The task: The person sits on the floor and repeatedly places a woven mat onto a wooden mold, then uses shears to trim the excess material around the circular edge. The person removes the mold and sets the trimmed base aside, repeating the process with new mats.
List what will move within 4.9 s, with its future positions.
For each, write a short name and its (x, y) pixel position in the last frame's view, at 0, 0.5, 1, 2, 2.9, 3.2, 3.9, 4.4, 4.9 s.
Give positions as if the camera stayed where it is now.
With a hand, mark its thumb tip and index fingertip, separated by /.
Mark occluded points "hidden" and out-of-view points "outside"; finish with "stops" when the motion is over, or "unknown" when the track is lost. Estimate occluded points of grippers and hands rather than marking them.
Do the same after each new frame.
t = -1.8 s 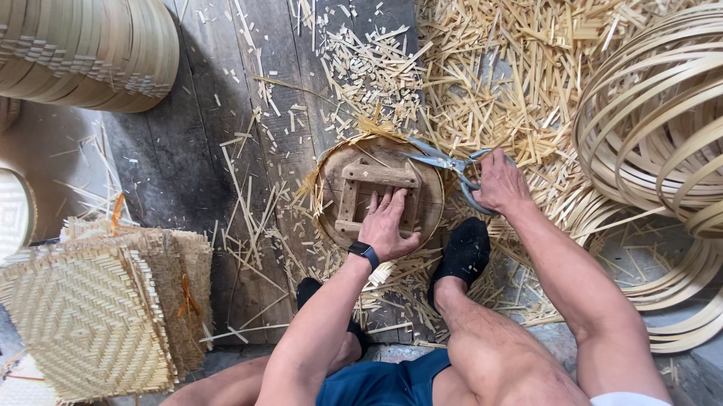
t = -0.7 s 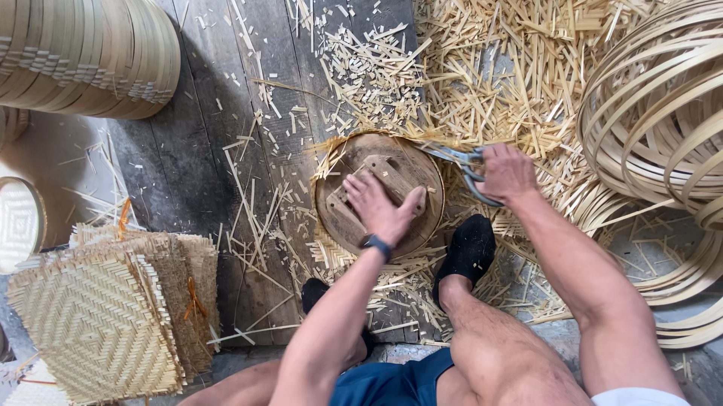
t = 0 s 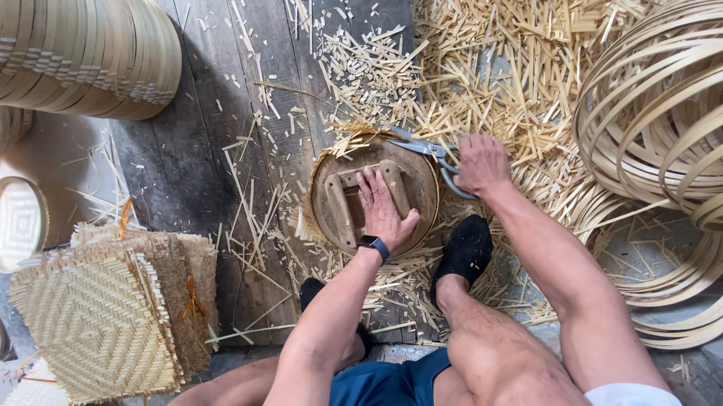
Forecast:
large metal shears: (438, 152) (433, 148) (439, 148) (441, 153) (424, 147) (461, 146) (456, 163) (439, 160) (424, 153)
round wooden mold: (374, 195) (376, 197) (373, 192) (369, 195) (374, 201) (371, 203) (371, 207) stops
round woven bamboo tray: (373, 195) (375, 197) (371, 192) (369, 195) (374, 201) (372, 204) (371, 207) stops
left hand: (413, 212)/(373, 170) (413, 220)/(380, 169) (399, 234)/(390, 180) (411, 211)/(369, 176) (400, 243)/(388, 186) (381, 254)/(391, 200) (367, 258)/(392, 210) (367, 259)/(394, 212) (363, 262)/(395, 216)
right hand: (468, 165)/(471, 154) (465, 160)/(469, 151) (471, 149)/(473, 149) (455, 151)/(464, 148) (447, 144)/(454, 142) (481, 146)/(489, 149) (469, 175)/(487, 167) (463, 160)/(472, 165) (452, 163)/(456, 154)

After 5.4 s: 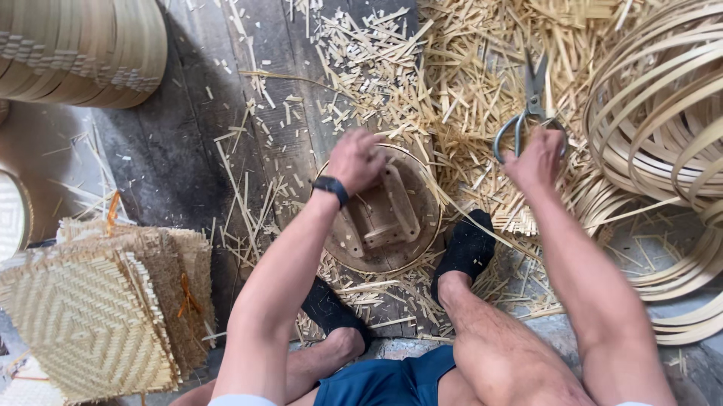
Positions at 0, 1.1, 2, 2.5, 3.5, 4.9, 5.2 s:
round wooden mold: (377, 209) (377, 218) (380, 183) (378, 181) (440, 220) (381, 166) (381, 166)
round woven bamboo tray: (377, 209) (378, 218) (373, 189) (372, 186) (312, 189) hidden hidden
left hand: (382, 149)/(382, 137) (327, 181)/(323, 181) (346, 237)/(333, 232) (369, 247)/(362, 246) (301, 233)/(309, 236) (171, 298)/(145, 312) (157, 304)/(154, 308)
right hand: (498, 144)/(520, 132) (447, 210)/(453, 198) (442, 198)/(447, 183) (437, 207)/(443, 202) (469, 223)/(449, 214) (430, 216)/(421, 222) (444, 213)/(436, 219)

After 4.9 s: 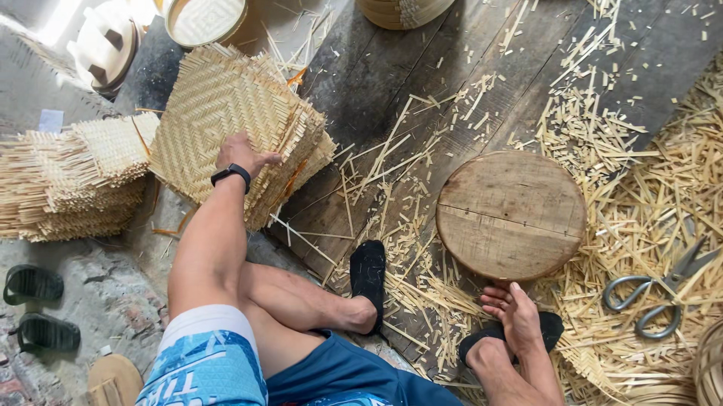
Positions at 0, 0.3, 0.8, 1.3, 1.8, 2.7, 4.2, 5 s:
square woven bamboo mat: (220, 122) (227, 123) (443, 136) (525, 226) (530, 218) (526, 213) stops
thin bamboo hoop: hidden hidden hidden hidden hidden hidden outside (590, 294)
left hand: (280, 158)/(250, 148) (266, 151)/(259, 152) (429, 214)/(440, 217) (458, 204)/(440, 180) (457, 191)/(445, 183) (460, 190)/(449, 175) (487, 183)/(466, 150) (487, 165)/(485, 190)
right hand: (516, 284)/(496, 282) (521, 292)/(504, 289) (589, 285)/(561, 272) (563, 269)/(573, 271) (505, 258)/(539, 228) (492, 251)/(520, 223) outside outside

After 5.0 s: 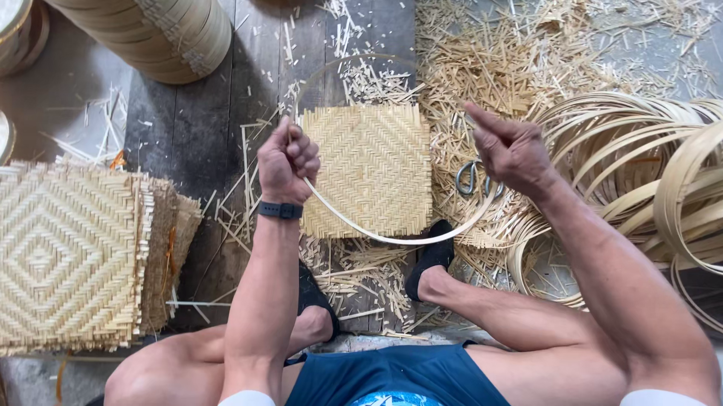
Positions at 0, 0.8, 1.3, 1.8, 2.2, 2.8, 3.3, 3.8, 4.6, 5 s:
square woven bamboo mat: (365, 170) (365, 170) (365, 170) (365, 170) (365, 170) (365, 135) (365, 136) (369, 153) (362, 155) (362, 155)
thin bamboo hoop: (394, 149) (364, 149) (361, 141) (364, 145) (363, 144) (367, 132) (365, 127) (369, 149) (362, 156) (362, 156)
left hand: (282, 117)/(293, 134) (306, 161)/(302, 156) (307, 160)/(302, 156) (310, 162)/(305, 159) (311, 163)/(306, 161) (362, 92)/(359, 82) (361, 97)/(360, 102) (359, 103)/(356, 115) (304, 141)/(305, 138) (290, 156)/(290, 161)
right hand: (474, 130)/(463, 106) (423, 146)/(421, 129) (416, 141)/(418, 136) (419, 139)/(421, 135) (419, 144)/(420, 140) (352, 208)/(344, 168) (369, 107)/(374, 90) (405, 113)/(407, 143) (427, 118)/(426, 124) (474, 141)/(482, 144)

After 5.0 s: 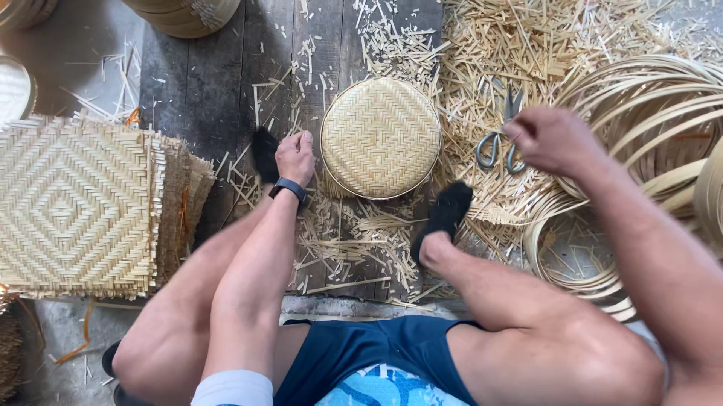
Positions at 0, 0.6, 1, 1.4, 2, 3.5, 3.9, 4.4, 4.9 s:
large metal shears: (506, 130) (506, 130) (506, 130) (506, 130) (508, 124) (452, 154) (446, 148) (448, 147) (453, 145)
round wooden mold: hidden hidden (385, 148) (384, 156) (384, 168) (378, 153) (380, 154) (379, 157) (376, 159)
square woven bamboo mat: (381, 138) (380, 132) (382, 145) (382, 154) (383, 165) (378, 153) (380, 154) (379, 157) (376, 159)
thin bamboo hoop: (381, 139) (380, 130) (384, 146) (384, 156) (384, 168) (378, 153) (380, 154) (379, 157) (375, 160)
left hand: (306, 133)/(306, 138) (292, 128)/(311, 133) (309, 130)/(329, 132) (374, 173)/(348, 151) (391, 160)/(355, 141) (406, 182)/(405, 137) (399, 187)/(410, 147) (401, 190)/(412, 157) (405, 188)/(386, 148)
right hand: (509, 133)/(519, 136) (465, 117)/(439, 124) (453, 132)/(435, 133) (387, 146)/(381, 115) (476, 139)/(483, 135) (455, 161)/(469, 169) (452, 156)/(468, 160) (461, 158)/(471, 158) (462, 153)/(471, 156)

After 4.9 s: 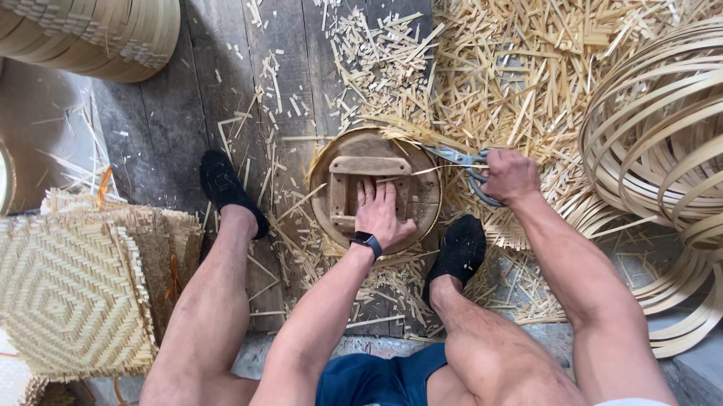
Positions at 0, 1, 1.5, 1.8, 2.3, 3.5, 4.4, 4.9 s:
large metal shears: (469, 161) (453, 157) (442, 153) (436, 149) (437, 148) (439, 153) (451, 149) (443, 150)
round wooden mold: (375, 192) (371, 194) (367, 192) (372, 191) (369, 190) (360, 187) (370, 186) (369, 192)
square woven bamboo mat: (375, 192) (371, 194) (367, 192) (372, 191) (369, 190) (360, 187) (370, 186) (369, 192)
thin bamboo hoop: (375, 192) (371, 194) (367, 192) (372, 191) (369, 190) (360, 187) (370, 186) (369, 192)
left hand: (412, 222)/(386, 176) (378, 246)/(388, 192) (402, 196)/(351, 163) (413, 204)/(374, 158) (400, 225)/(387, 165) (405, 210)/(371, 173) (391, 241)/(387, 187) (372, 251)/(388, 200)
right hand: (482, 165)/(494, 167) (462, 166)/(482, 163) (451, 165)/(469, 158) (452, 160)/(467, 154) (458, 158)/(466, 152) (446, 162)/(465, 154) (463, 160)/(477, 151) (455, 167)/(469, 149)

